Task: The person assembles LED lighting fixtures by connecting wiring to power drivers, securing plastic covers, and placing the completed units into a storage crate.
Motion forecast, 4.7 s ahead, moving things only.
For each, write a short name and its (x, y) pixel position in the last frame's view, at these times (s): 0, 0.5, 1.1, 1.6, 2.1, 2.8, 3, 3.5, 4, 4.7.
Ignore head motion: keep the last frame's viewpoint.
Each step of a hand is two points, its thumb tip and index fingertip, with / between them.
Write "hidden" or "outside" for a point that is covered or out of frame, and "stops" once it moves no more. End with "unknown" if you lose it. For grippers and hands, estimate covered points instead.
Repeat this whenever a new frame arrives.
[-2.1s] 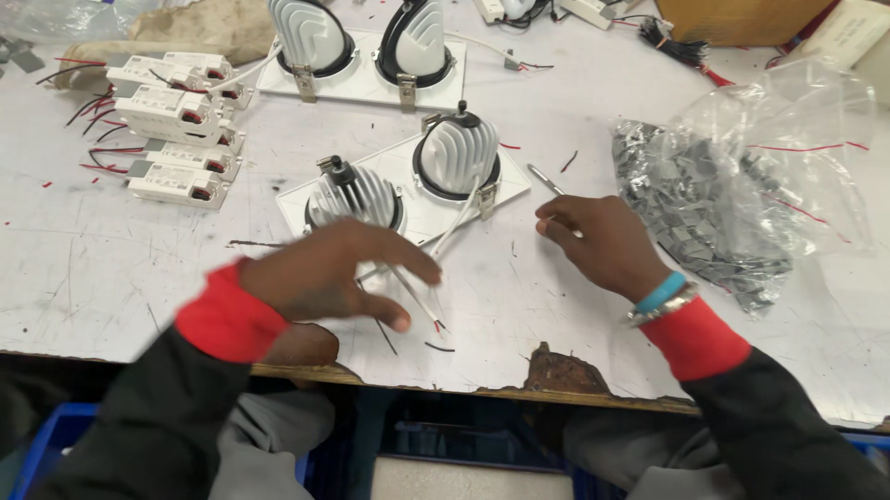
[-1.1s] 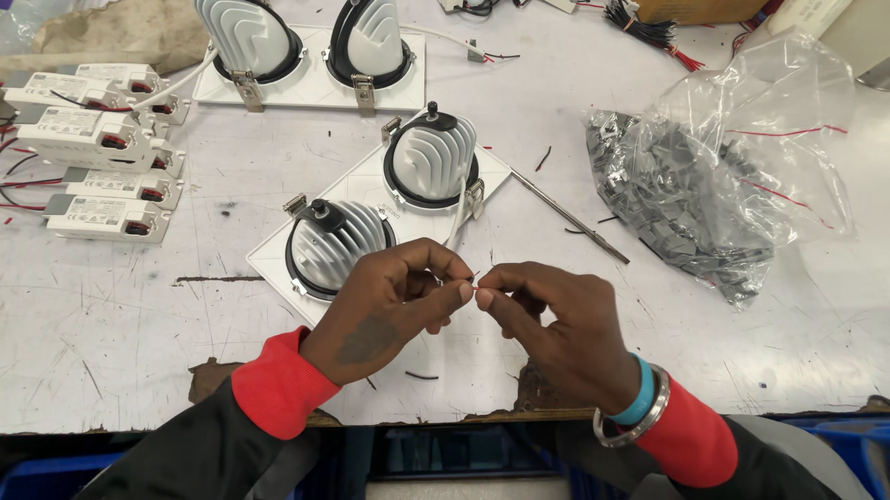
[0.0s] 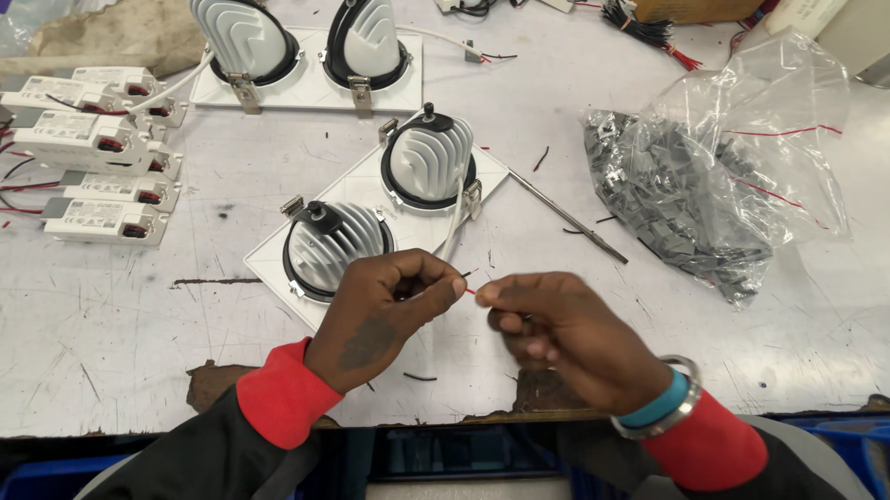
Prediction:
white LED driver with red and black leads: (72, 133) (69, 125) (66, 121) (28, 131) (443, 225) (512, 284) (542, 285) (535, 264) (528, 276) (528, 276)
white LED driver with red and black leads: (61, 96) (42, 90) (29, 87) (18, 114) (480, 230) (535, 251) (539, 237) (535, 226) stops
left hand: (458, 288)/(460, 290) (11, 66)/outside (140, 174)/(71, 111) (94, 158)/(13, 115) (480, 198)/(460, 182) (506, 307)/(484, 261) (493, 289)/(507, 262) (478, 308)/(482, 299) (485, 288)/(490, 283) (485, 273)/(483, 275)
right hand: (498, 295)/(489, 311) (553, 199)/(550, 193) (541, 203)/(537, 203) (534, 200)/(529, 199) (520, 245)/(499, 198) (543, 248)/(537, 234) (559, 238)/(554, 239) (535, 296)/(544, 253) (506, 303)/(504, 294) (533, 283)/(536, 280)

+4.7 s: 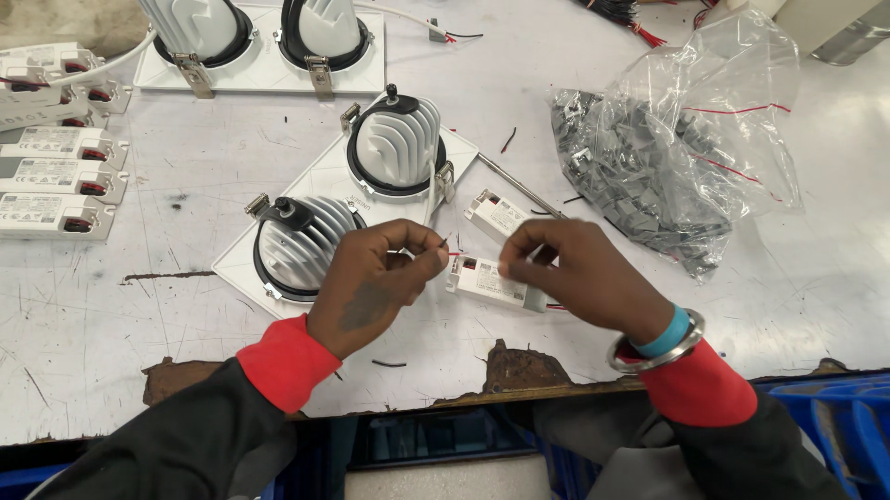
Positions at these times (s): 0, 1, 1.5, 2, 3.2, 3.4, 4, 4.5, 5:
thin metal screwdriver: (533, 196) (597, 188) (558, 214) (555, 229) (550, 233) (548, 234) (541, 240) (539, 226) (534, 237)
left hand: (446, 259)/(445, 260) (447, 297)/(447, 283) (451, 296)/(450, 286) (457, 295)/(455, 291) (461, 296)/(455, 303) (461, 296)/(455, 301) (465, 292)/(457, 295) (459, 245)/(455, 244) (464, 287)/(467, 269)
right hand: (500, 269)/(503, 265) (598, 124)/(592, 123) (680, 110)/(607, 222) (643, 144)/(597, 231) (648, 151)/(601, 235) (660, 147)/(606, 234) (632, 158)/(589, 239) (601, 156)/(567, 234) (609, 147)/(572, 230)

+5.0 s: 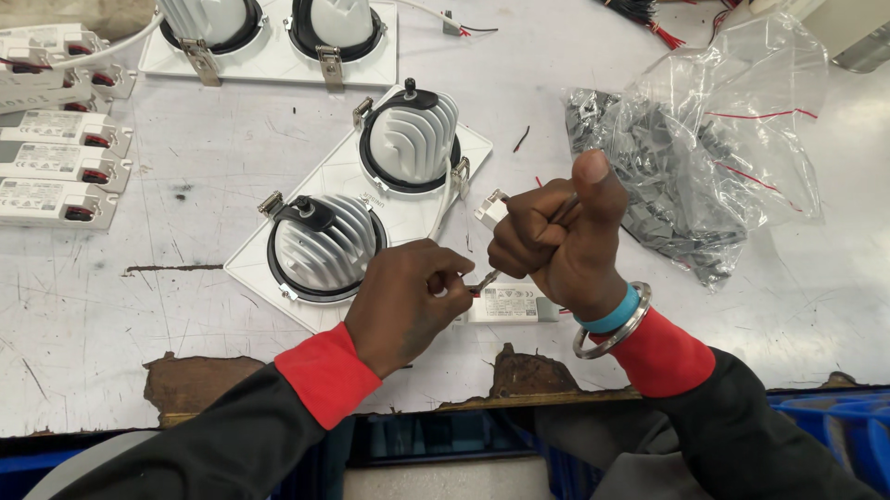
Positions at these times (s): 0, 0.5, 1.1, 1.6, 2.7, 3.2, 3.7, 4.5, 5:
thin metal screwdriver: (533, 239) (530, 237) (527, 239) (585, 203) (699, 269) stops
white LED driver with red and black leads: (509, 304) (509, 304) (509, 304) (509, 304) (509, 304) (509, 304) (509, 304) (509, 304) (520, 283)
small gray plastic cover: hidden hidden hidden hidden hidden hidden (553, 191) (506, 252) (490, 269)
left hand: (462, 288)/(466, 269) (453, 297)/(459, 296) (458, 290)/(459, 263) (422, 270)/(451, 256) (444, 271)/(439, 262) (428, 273)/(436, 266) (427, 266)/(440, 262) (448, 275)/(448, 263) (450, 276)/(455, 276)
right hand: (607, 151)/(570, 233) (609, 146)/(571, 230) (607, 142)/(566, 228) (661, 123)/(607, 217) (639, 102)/(649, 112) (676, 102)/(676, 100) (537, 207)/(533, 171) (505, 269)/(499, 240) (491, 282)/(486, 256)

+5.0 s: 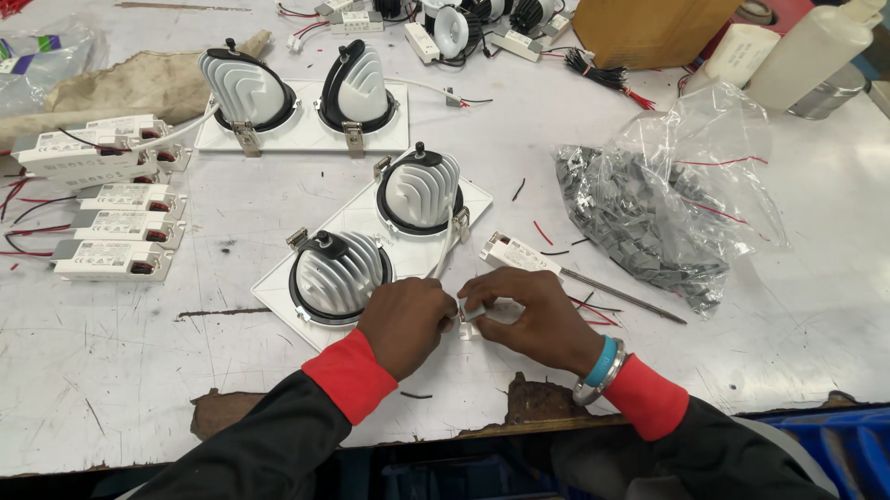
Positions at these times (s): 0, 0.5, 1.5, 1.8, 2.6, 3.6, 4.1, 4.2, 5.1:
white twin downlight fixture: (374, 243) (374, 243) (374, 243) (374, 243) (374, 243) (359, 261) stops
thin metal screwdriver: (623, 296) (623, 296) (623, 296) (623, 296) (623, 296) (623, 296) (623, 296) (623, 296) (584, 280)
white LED driver with red and black leads: (498, 319) (498, 323) (495, 307) (500, 308) (496, 312) (481, 335) stops
white LED driver with red and black leads: (521, 258) (521, 258) (521, 258) (521, 258) (521, 258) (497, 282) (507, 285) stops
small gray plastic cover: (473, 311) (468, 309) (474, 307) (479, 309) (471, 311) (446, 336) stops
left hand: (441, 323)/(445, 322) (445, 321)/(448, 314) (470, 328)/(470, 291) (480, 322)/(472, 290) (465, 313)/(467, 307) (462, 277)/(463, 271) (462, 283)/(468, 280) (462, 284)/(466, 281) (457, 282)/(451, 279)
right hand: (475, 322)/(469, 301) (480, 346)/(471, 312) (471, 336)/(475, 296) (466, 330)/(485, 297) (473, 332)/(483, 322) (503, 305)/(489, 259) (487, 277)/(486, 278) (491, 276)/(487, 279) (565, 281)/(570, 275)

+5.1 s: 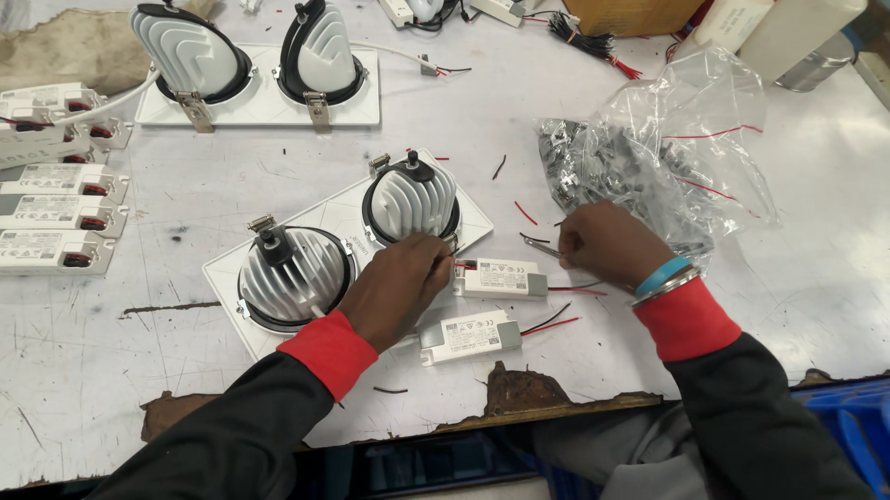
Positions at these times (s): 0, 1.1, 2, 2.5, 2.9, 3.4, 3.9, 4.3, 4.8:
thin metal screwdriver: (584, 262) (517, 212) (513, 213) (525, 210) (524, 207) (523, 215) (528, 209) (517, 208) (504, 218)
left hand: (449, 264)/(444, 260) (452, 271)/(444, 271) (450, 274)/(442, 269) (454, 285)/(450, 290) (455, 282)/(452, 289) (462, 276)/(461, 265) (462, 292)/(464, 284) (460, 288)/(467, 284) (455, 280)/(459, 261)
right hand: (564, 262)/(570, 256) (584, 138)/(548, 214) (582, 149)/(543, 217) (593, 141)/(551, 218) (598, 141)/(551, 217) (578, 155)/(550, 225) (579, 145)/(548, 218) (568, 143)/(541, 217) (565, 146)/(534, 217)

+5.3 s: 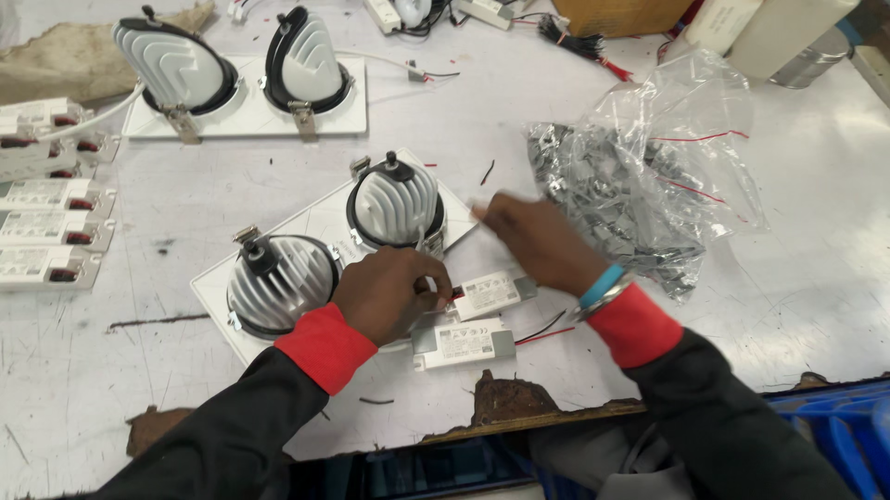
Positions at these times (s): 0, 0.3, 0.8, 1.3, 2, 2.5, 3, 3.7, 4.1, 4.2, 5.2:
thin metal screwdriver: (526, 243) (546, 250) (557, 246) (557, 246) (557, 246) (557, 246) (557, 246) hidden hidden hidden hidden
white LED driver with red and black leads: (492, 293) (492, 293) (492, 293) (492, 293) (492, 293) (468, 293) (471, 299) (433, 304) (444, 281) (442, 281) (450, 286)
small gray plastic cover: hidden hidden hidden (659, 141) (459, 270) (456, 284) (454, 292) hidden hidden hidden (441, 276)
left hand: (439, 306)/(441, 302) (436, 306)/(428, 290) (435, 301)/(434, 289) (430, 297)/(426, 293) (428, 293)/(426, 291) (431, 296)/(427, 292) (433, 299)/(428, 296) (427, 298)/(407, 297) (427, 300)/(416, 278) (432, 297)/(424, 270) (447, 287)/(439, 259)
right hand: (485, 217)/(502, 228) (492, 240)/(484, 231) (640, 154)/(636, 148) (665, 135)/(668, 134) (464, 290)/(448, 261) (459, 305)/(451, 276) (456, 301)/(461, 289) (438, 323)/(441, 285) (454, 286)/(445, 246) (450, 282)/(442, 244) (436, 290)/(453, 261)

